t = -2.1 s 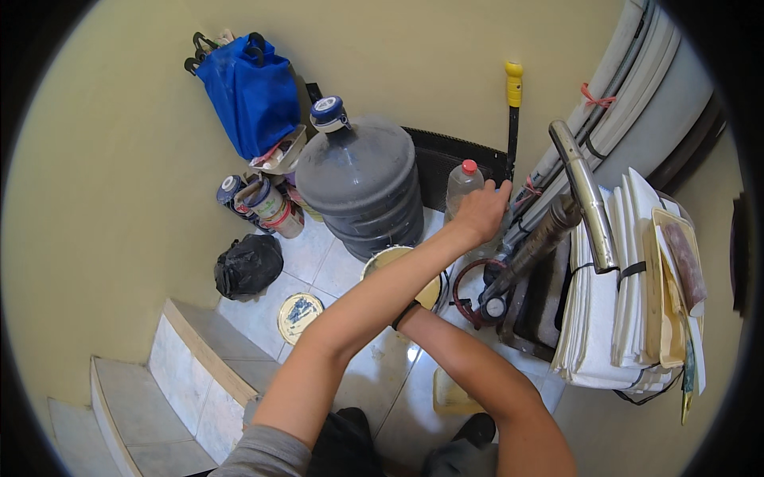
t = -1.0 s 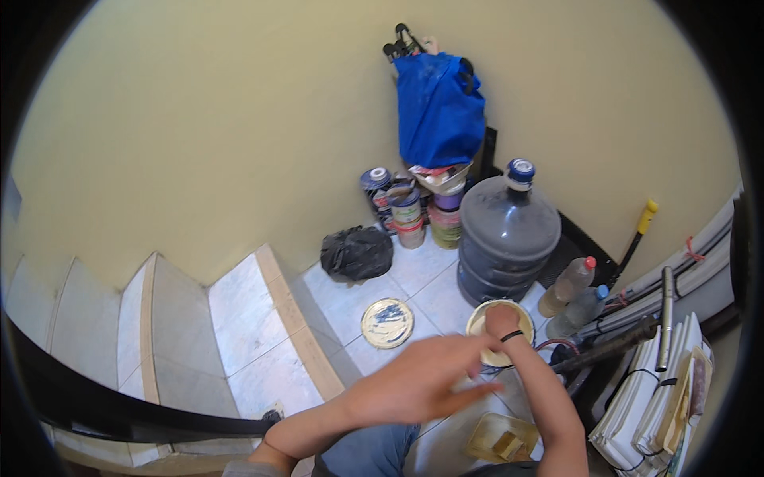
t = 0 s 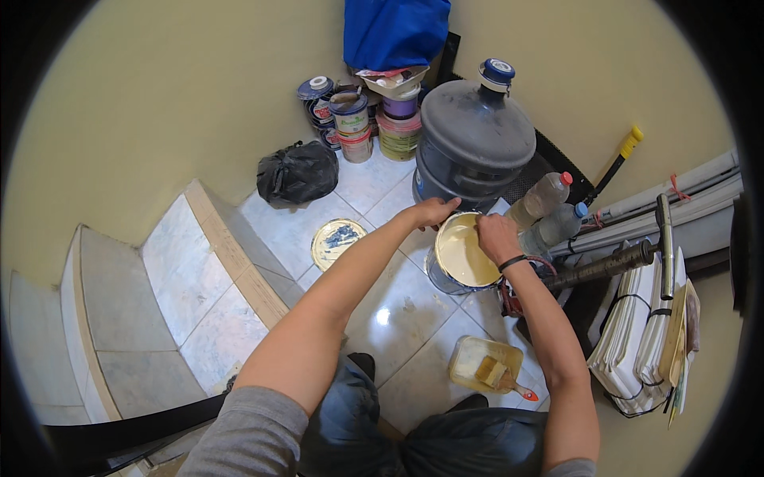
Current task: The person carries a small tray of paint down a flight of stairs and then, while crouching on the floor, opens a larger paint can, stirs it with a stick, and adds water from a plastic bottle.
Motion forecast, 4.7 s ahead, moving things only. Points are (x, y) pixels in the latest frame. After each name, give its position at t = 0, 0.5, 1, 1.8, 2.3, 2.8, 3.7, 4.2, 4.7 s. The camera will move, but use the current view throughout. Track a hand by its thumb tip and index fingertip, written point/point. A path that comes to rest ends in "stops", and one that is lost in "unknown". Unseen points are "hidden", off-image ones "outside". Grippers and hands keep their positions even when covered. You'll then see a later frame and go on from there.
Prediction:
flat paint stirring stick: (476, 229) (457, 242) (449, 255) hidden hidden hidden hidden hidden (465, 254)
left hand: (463, 199)/(449, 216) (464, 188)/(451, 220) (443, 186)/(435, 211) (399, 235)/(397, 219) (412, 198)/(411, 174) (467, 396)/(474, 335) (420, 384)/(425, 324) (418, 386)/(426, 327) (414, 388)/(422, 327)
right hand: (481, 226)/(483, 229) (460, 242)/(463, 238) (453, 257)/(457, 249) (465, 226)/(468, 227) (442, 237)/(443, 232) (460, 264)/(461, 256) (469, 233)/(474, 234) (468, 252)/(468, 250) (468, 263)/(471, 261)

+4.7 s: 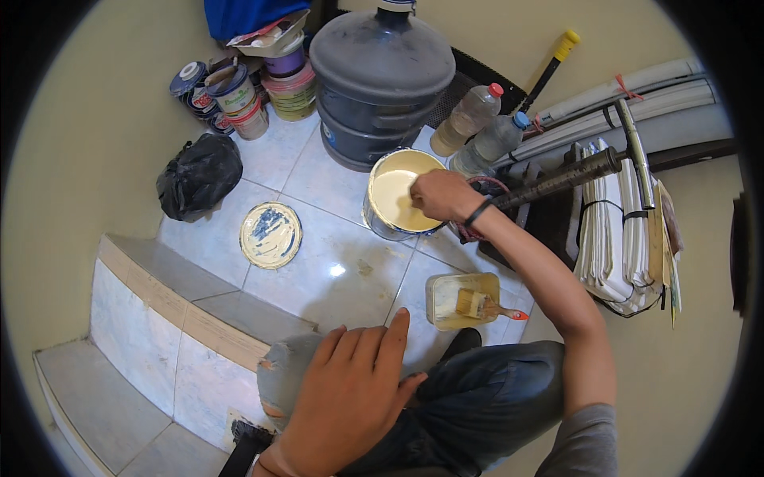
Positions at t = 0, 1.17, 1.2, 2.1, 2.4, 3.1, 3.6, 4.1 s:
flat paint stirring stick: (413, 194) (401, 182) (403, 174) (404, 193) (403, 194) (403, 198) (401, 194) (407, 191)
left hand: (422, 380)/(406, 314) (432, 367)/(416, 301) (433, 366)/(416, 300) (399, 384)/(394, 319) (411, 382)/(410, 314) (408, 380)/(405, 315) (405, 384)/(397, 319) (411, 385)/(406, 320)
right hand: (420, 204)/(422, 200) (409, 181)/(412, 180) (410, 173)/(413, 174) (413, 190)/(414, 191) (419, 193)/(415, 191) (414, 196)/(413, 197) (410, 195)/(408, 193) (418, 175)/(417, 177)

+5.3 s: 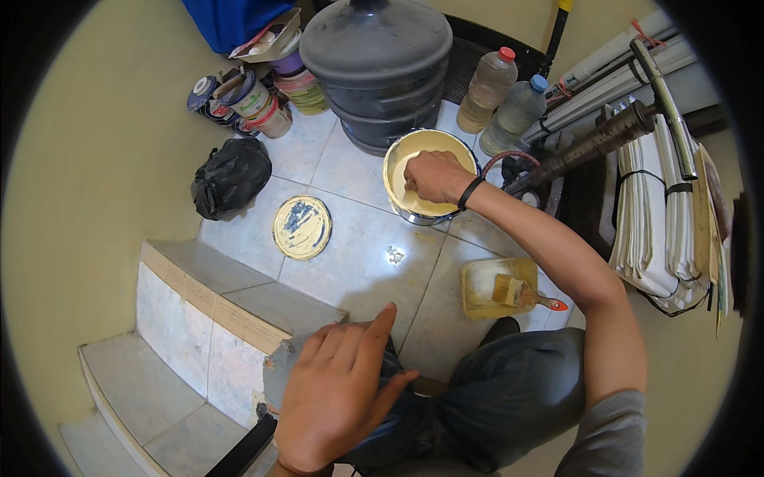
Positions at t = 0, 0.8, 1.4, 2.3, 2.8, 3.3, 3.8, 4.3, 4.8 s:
flat paint stirring stick: (407, 191) hidden hidden (422, 183) (434, 188) (425, 174) (417, 160) (428, 171) (438, 187)
left hand: (401, 374)/(387, 311) (264, 429)/(237, 410) (346, 466)/(350, 462) (344, 460)/(350, 458) (344, 462)/(350, 460) outside (245, 416)/(219, 390) (433, 398)/(440, 357) (410, 388)/(407, 335)
right hand: (417, 189)/(419, 183) (431, 156)/(434, 157) (438, 156)/(440, 159) (434, 178)/(436, 179) (442, 184)/(443, 180) (446, 167)/(448, 165) (427, 154)/(431, 157) (439, 169)/(444, 168) (445, 185)/(447, 182)

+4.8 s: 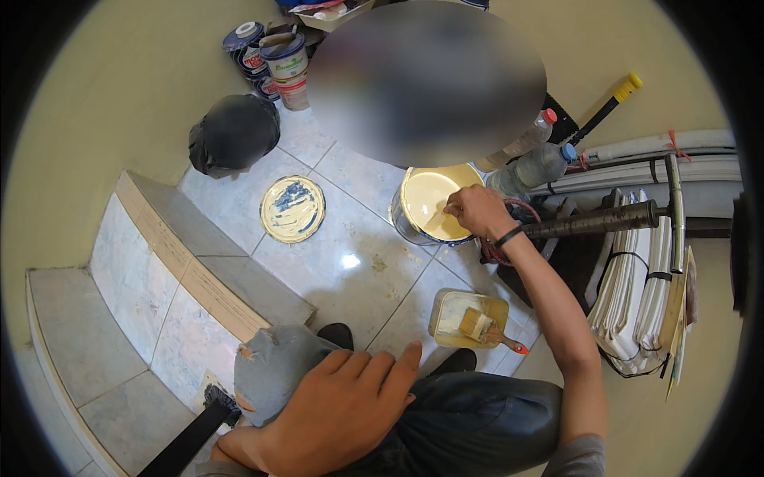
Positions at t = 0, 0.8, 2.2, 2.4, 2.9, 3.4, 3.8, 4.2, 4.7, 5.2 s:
flat paint stirring stick: (443, 211) (461, 220) (445, 220) (439, 218) (462, 207) (453, 177) (454, 212) (430, 191) (435, 211) (451, 214)
left hand: (408, 401)/(419, 349) (411, 402)/(419, 350) (405, 397)/(415, 347) (409, 397)/(422, 347) (401, 393)/(412, 344) (407, 395)/(421, 340) (406, 395)/(420, 340) (403, 396)/(417, 341) (411, 395)/(424, 341) (436, 368)/(432, 332)
right hand: (451, 212)/(453, 210) (467, 221)/(474, 219) (452, 221)/(455, 220) (444, 219)/(446, 217) (466, 203)/(472, 200) (457, 181)/(460, 180) (457, 216)/(456, 208) (437, 194)/(438, 190) (441, 217)/(446, 214) (451, 214)/(456, 209)

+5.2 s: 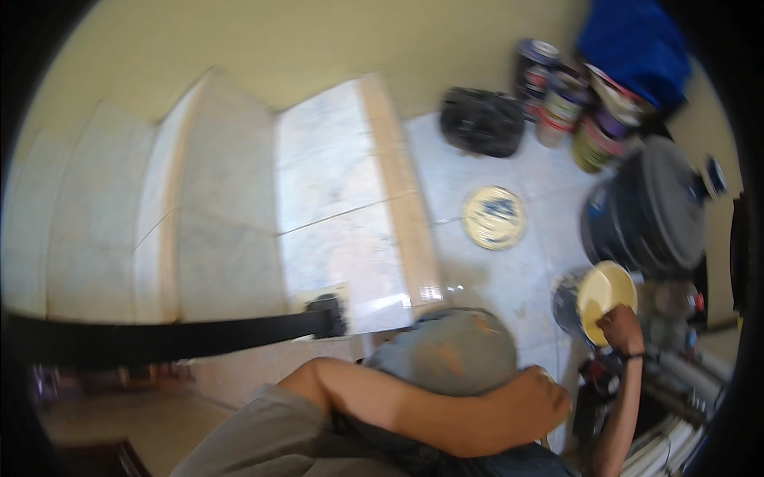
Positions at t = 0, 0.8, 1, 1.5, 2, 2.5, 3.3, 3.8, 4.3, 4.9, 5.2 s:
left hand: (539, 420)/(558, 393) (587, 348)/(593, 331) (587, 341)/(588, 329) (579, 328)/(578, 319) (588, 332)/(584, 321) (548, 377)/(565, 356) (528, 411)/(566, 386) (534, 412)/(568, 390) (531, 414)/(568, 391) (532, 410)/(566, 388) (537, 410)/(568, 389)
right hand: (601, 322)/(605, 321) (624, 280)/(628, 277) (632, 282)/(636, 281) (631, 282)/(634, 283) (627, 279)/(631, 282) (632, 336)/(636, 327) (612, 331)/(612, 323) (615, 331)/(621, 324) (620, 335)/(622, 325) (624, 330)/(627, 318) (629, 323)/(635, 305)

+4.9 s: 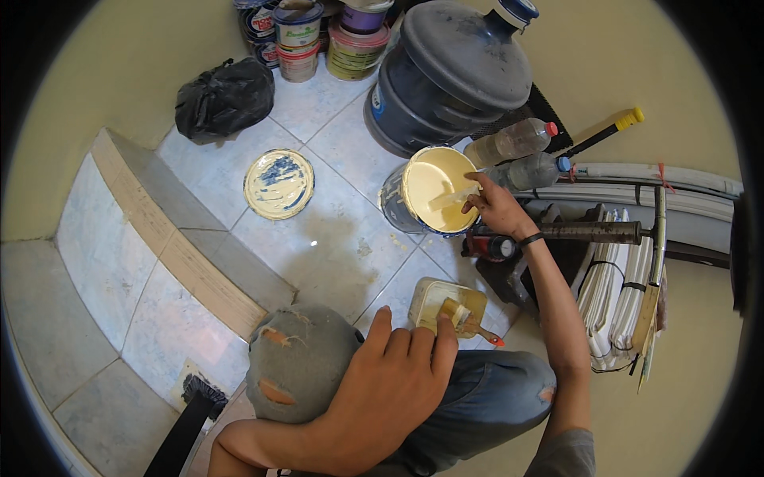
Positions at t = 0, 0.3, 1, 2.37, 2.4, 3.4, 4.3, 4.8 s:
flat paint stirring stick: (454, 198) (450, 193) (444, 190) (445, 204) (441, 201) (439, 188) (427, 187) (432, 193)
right hand: (474, 198)/(469, 185) (474, 189)/(470, 170) (467, 193)/(469, 191) (456, 205)/(457, 204) (451, 205)/(453, 204) (461, 180)/(466, 176) (435, 191)/(434, 189) (437, 200)/(439, 195)

